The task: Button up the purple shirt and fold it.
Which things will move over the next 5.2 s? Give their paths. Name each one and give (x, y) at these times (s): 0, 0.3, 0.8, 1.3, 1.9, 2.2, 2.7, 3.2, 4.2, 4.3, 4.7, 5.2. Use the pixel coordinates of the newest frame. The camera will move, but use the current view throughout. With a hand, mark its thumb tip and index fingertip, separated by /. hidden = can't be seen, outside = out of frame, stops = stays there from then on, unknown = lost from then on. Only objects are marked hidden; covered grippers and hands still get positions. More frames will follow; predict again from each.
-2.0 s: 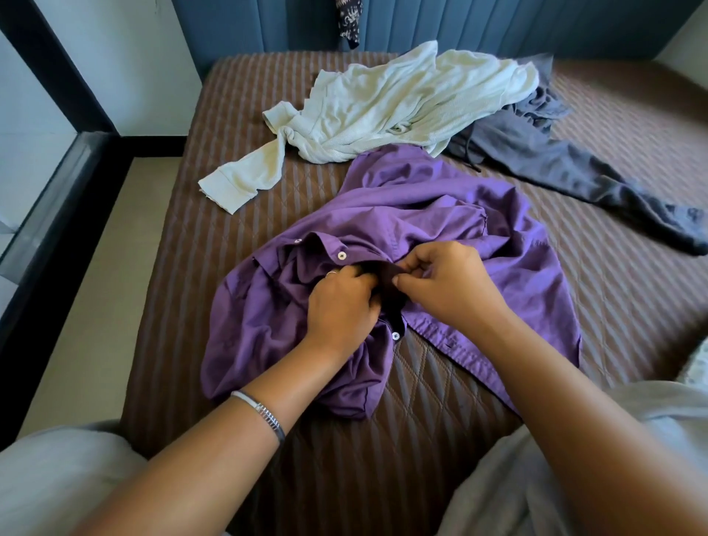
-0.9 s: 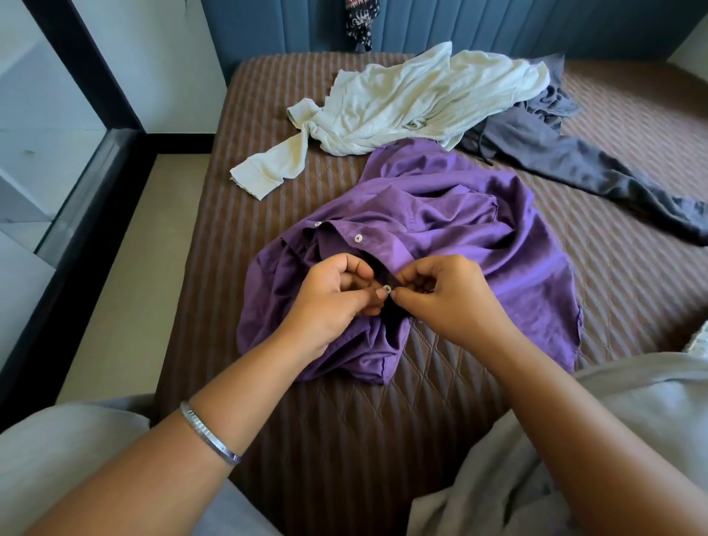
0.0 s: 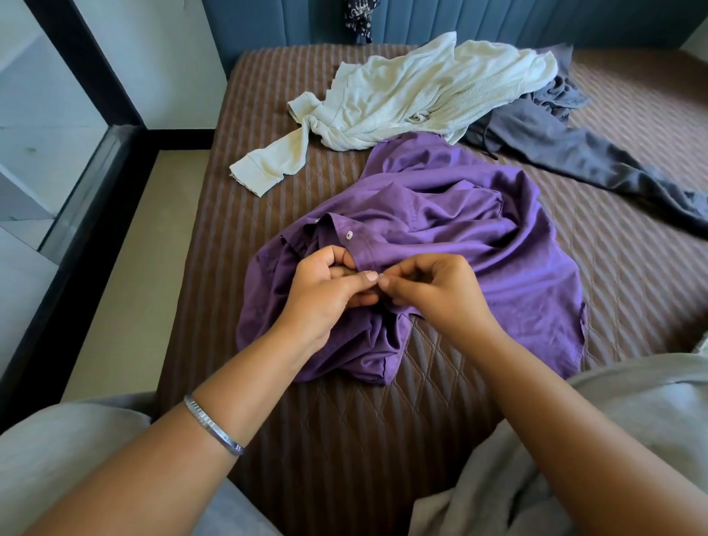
purple button-up shirt: (407, 240) (413, 219) (412, 219) (430, 209) (408, 247) (386, 267) (374, 246) (379, 226) (381, 218) stops
left hand: (376, 275)/(364, 267) (360, 240)/(339, 236) (368, 226)/(365, 211) (353, 284)/(316, 259) (199, 179)/(217, 183) (290, 258)/(284, 260) (320, 270)/(329, 229) (366, 256)/(353, 236) (377, 266)/(381, 272) (379, 262)/(386, 260) (380, 254)/(390, 244) (376, 256)/(372, 240)
right hand: (382, 281)/(383, 281) (381, 285)/(390, 252) (425, 247)/(417, 237) (404, 253)/(411, 250) (392, 297)/(385, 301) (414, 317)/(428, 311) (396, 288)/(401, 260) (422, 258)/(423, 256) (404, 244)/(407, 240) (402, 236)/(405, 239) (398, 242)/(407, 243) (393, 258)/(388, 250)

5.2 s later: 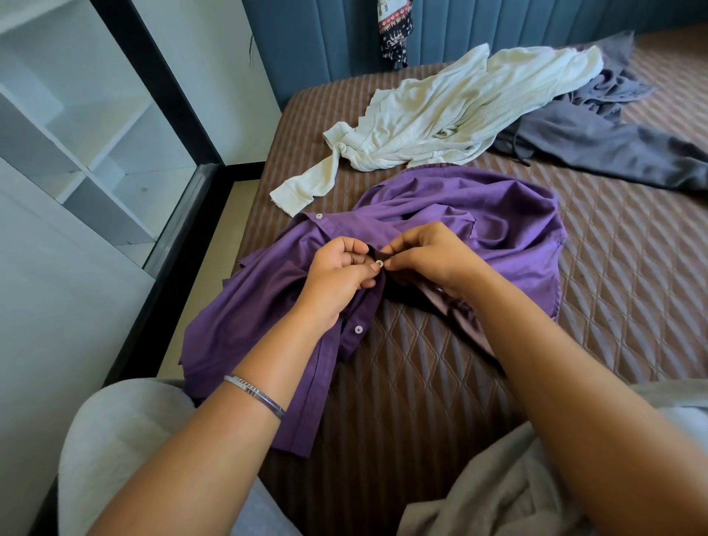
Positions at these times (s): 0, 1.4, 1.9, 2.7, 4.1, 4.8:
purple button-up shirt: (376, 232) (366, 234) (376, 242) (372, 250) (376, 243) (374, 243)
left hand: (375, 267)/(369, 252) (364, 257)/(343, 251) (366, 238)/(358, 225) (368, 293)/(375, 279) (374, 280)/(372, 271) (378, 274)/(367, 264)
right hand: (391, 268)/(384, 261) (377, 259)/(375, 254) (397, 284)/(391, 276) (397, 286)/(395, 274) (392, 291)/(394, 275) (383, 278)/(392, 262)

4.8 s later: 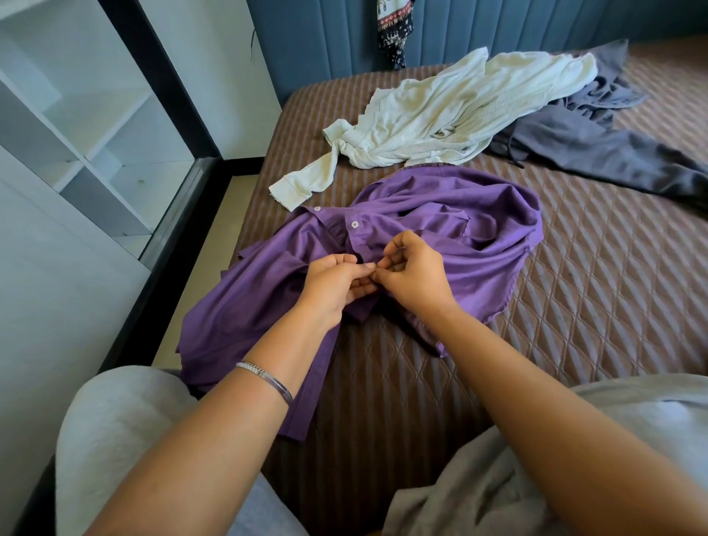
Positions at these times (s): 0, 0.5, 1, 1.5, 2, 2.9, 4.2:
purple button-up shirt: (371, 238) (372, 236) (375, 250) (372, 288) (357, 312) (371, 292) (364, 312)
left hand: (374, 268)/(363, 257) (360, 258)/(346, 248) (368, 299)/(368, 303) (329, 351)/(354, 337) (308, 272)/(298, 273) (336, 284)/(324, 272) (302, 282)/(306, 260)
right hand: (378, 272)/(387, 256) (367, 262)/(384, 263) (395, 309)/(393, 308) (420, 350)/(409, 341) (339, 293)/(350, 281) (407, 281)/(417, 273) (421, 257)/(415, 249)

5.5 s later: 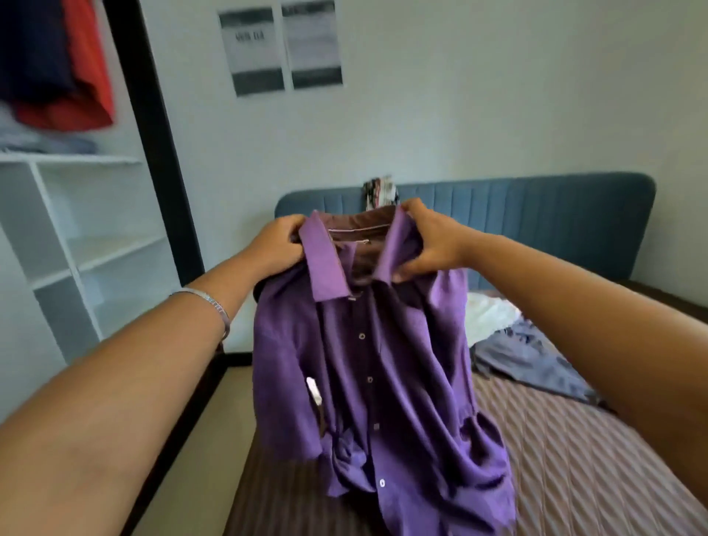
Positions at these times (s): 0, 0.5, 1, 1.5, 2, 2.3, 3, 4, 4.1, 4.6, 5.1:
purple button-up shirt: (382, 376) (386, 305) (393, 261) (387, 259) (389, 272) (390, 292) (398, 290) (390, 326) (393, 361) (393, 435) (394, 503)
left hand: (315, 243)/(318, 233) (248, 109)/(280, 107) (199, 41)/(211, 2) outside outside (286, 68)/(290, 33) outside/(274, 12) (272, 155)/(278, 161) (289, 247)/(296, 235) unknown
right hand: (399, 274)/(403, 218) (495, 89)/(478, 81) (516, 28)/outside outside (521, 2)/(506, 5) (514, 54)/(503, 55) (521, 62)/(502, 65) (511, 167)/(503, 165) (507, 241)/(491, 239) unknown

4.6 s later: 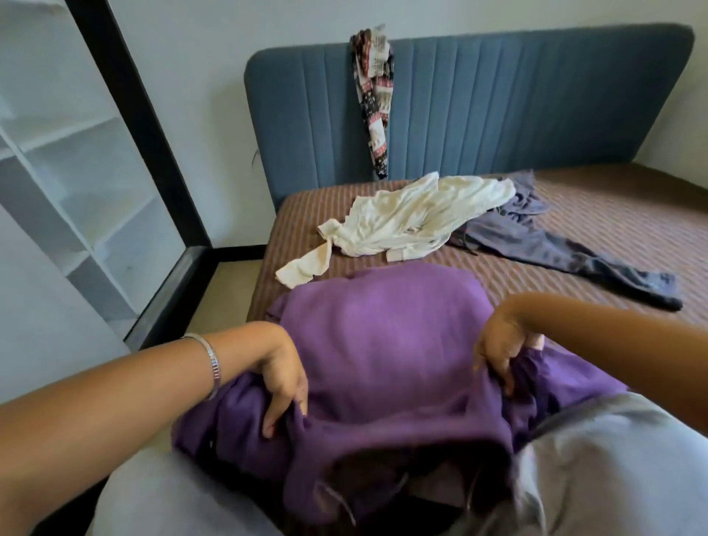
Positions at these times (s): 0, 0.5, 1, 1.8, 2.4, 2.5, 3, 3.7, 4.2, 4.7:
purple button-up shirt: (382, 296) (381, 353) (389, 307) (376, 252) (385, 314) (383, 317) (383, 320) (382, 337) (387, 329) (381, 335)

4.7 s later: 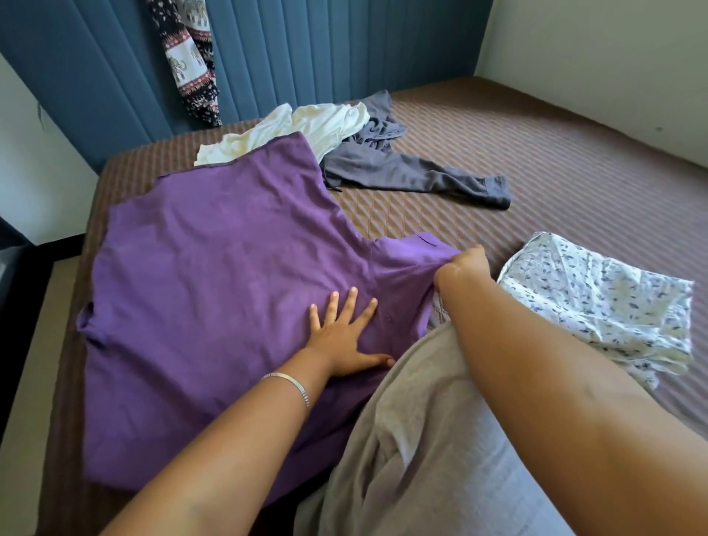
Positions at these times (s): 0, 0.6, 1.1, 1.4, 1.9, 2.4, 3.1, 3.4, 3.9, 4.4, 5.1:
purple button-up shirt: (238, 304) (235, 306) (234, 302) (234, 300) (233, 300) (235, 298) (205, 302) (206, 308) (179, 319) (208, 311) (212, 309)
left hand: (393, 358)/(373, 293) (327, 264)/(337, 282) (326, 301)/(307, 281) (301, 327)/(293, 296) (265, 320)/(251, 307) (123, 384)/(106, 399) (21, 380)/(23, 371) outside outside (143, 414)/(101, 362) (191, 402)/(185, 363)
right hand: (433, 249)/(432, 263) (401, 267)/(390, 267) (388, 310)/(388, 313) (390, 307)/(393, 313) (323, 321)/(337, 280) (133, 371)/(128, 327) (120, 369)/(131, 337) (125, 377)/(133, 333) (67, 352)/(70, 377) (157, 386)/(171, 372) (257, 354)/(251, 326)

